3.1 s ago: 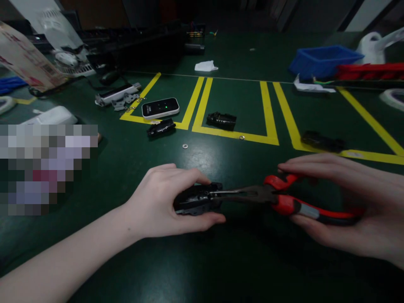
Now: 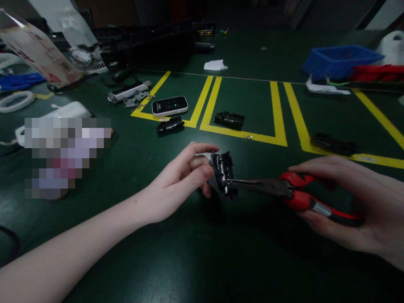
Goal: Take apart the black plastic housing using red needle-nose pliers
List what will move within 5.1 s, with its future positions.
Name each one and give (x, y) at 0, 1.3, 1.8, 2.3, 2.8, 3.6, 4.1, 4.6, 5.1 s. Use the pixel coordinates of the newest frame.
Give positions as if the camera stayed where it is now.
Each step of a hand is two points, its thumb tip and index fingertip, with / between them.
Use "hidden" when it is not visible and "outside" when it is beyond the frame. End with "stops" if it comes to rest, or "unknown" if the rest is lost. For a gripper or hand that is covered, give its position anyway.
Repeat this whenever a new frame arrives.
red-handled needle-nose pliers: (290, 189) (286, 183) (287, 189) (277, 204) (280, 198) (284, 190) (274, 192) (270, 188) (326, 147)
black plastic housing: (222, 175) (209, 184) (216, 174) (215, 191) (226, 206) (207, 189) (204, 190) (204, 193) (209, 197)
left hand: (215, 165)/(221, 150) (232, 207)/(219, 159) (213, 156)/(218, 171) (238, 227)/(229, 155) (223, 208)/(231, 161) (217, 213)/(230, 168) (216, 206)/(219, 186) (214, 205)/(214, 188) (216, 212)/(219, 187)
right hand: (302, 204)/(292, 172) (293, 202)/(308, 159) (294, 207)/(304, 167) (287, 216)/(291, 178) (290, 211)/(292, 174) (292, 205)/(294, 174) (284, 205)/(283, 176) (282, 206)/(273, 167) (328, 166)/(293, 146)

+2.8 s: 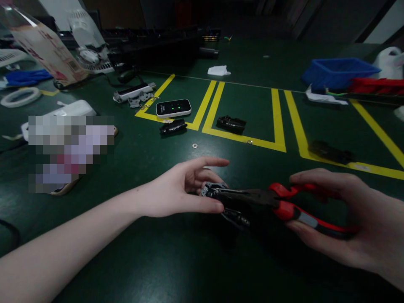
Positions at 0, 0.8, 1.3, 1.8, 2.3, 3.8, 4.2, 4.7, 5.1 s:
red-handled needle-nose pliers: (278, 201) (282, 194) (273, 196) (269, 191) (322, 155) (281, 213) stops
black plastic housing: (226, 207) (209, 190) (205, 191) (205, 194) (209, 198) (217, 224) stops
left hand: (224, 209)/(232, 164) (217, 213)/(231, 170) (216, 207)/(220, 187) (214, 206)/(214, 189) (215, 213)/(219, 189) (238, 249)/(213, 214) (237, 243)/(214, 211) (235, 245)/(216, 211) (235, 244)/(216, 210)
right hand: (287, 214)/(290, 179) (290, 209)/(292, 179) (282, 208)/(282, 181) (279, 209)/(272, 172) (324, 172)/(292, 152) (268, 225)/(262, 193) (267, 220)/(266, 195) (264, 222)/(266, 196) (268, 218)/(270, 195)

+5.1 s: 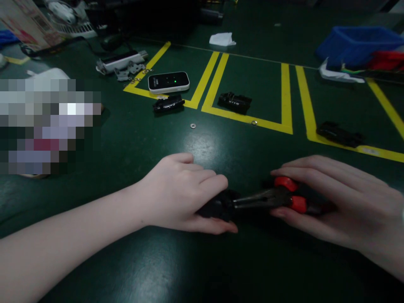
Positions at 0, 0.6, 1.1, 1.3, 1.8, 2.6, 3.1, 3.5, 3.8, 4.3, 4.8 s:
red-handled needle-nose pliers: (289, 196) (290, 197) (293, 193) (291, 193) (293, 192) (281, 200) (295, 191) (295, 188) (281, 189) (313, 196) hidden
black plastic housing: (216, 207) (216, 206) (216, 200) (215, 201) (217, 199) (220, 208) (218, 202) (215, 192) (215, 190) (219, 190) (236, 225)
left hand: (235, 228)/(215, 194) (240, 251)/(214, 198) (234, 232)/(214, 191) (232, 233)/(212, 194) (235, 232)/(215, 192) (237, 239)/(220, 198) (233, 232)/(214, 194) (233, 213)/(213, 184) (227, 205)/(214, 178) (228, 201)/(228, 165) unknown
right hand: (272, 202)/(276, 178) (274, 204)/(281, 185) (276, 196)/(284, 181) (277, 198)/(283, 182) (276, 196)/(284, 181) (268, 206)/(274, 187) (278, 196)/(285, 180) (281, 191)/(290, 172) (275, 187)/(287, 177) (311, 167)/(309, 174) unknown

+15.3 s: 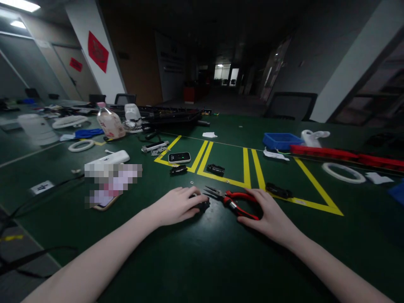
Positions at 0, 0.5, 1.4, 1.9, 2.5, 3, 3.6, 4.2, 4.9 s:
red-handled needle-nose pliers: (229, 199) (228, 197) (230, 198) (246, 192) (236, 197) (233, 197) (232, 187) (227, 192) (228, 197)
black plastic housing: (199, 205) (199, 203) (197, 205) (197, 206) (196, 207) (199, 206) (203, 209) (206, 210) (211, 213)
left hand: (197, 209)/(207, 199) (200, 208)/(206, 196) (200, 212)/(203, 196) (201, 214)/(204, 198) (202, 217)/(205, 189) (190, 198)/(200, 185) (201, 212)/(208, 190) (213, 221)/(210, 204) (219, 228)/(222, 212)
right hand: (239, 215)/(241, 190) (240, 206)/(239, 193) (244, 202)/(244, 188) (255, 195)/(255, 180) (243, 211)/(252, 181) (240, 210)/(242, 187) (234, 194)/(232, 181) (225, 190)/(220, 184) (223, 195)/(222, 190)

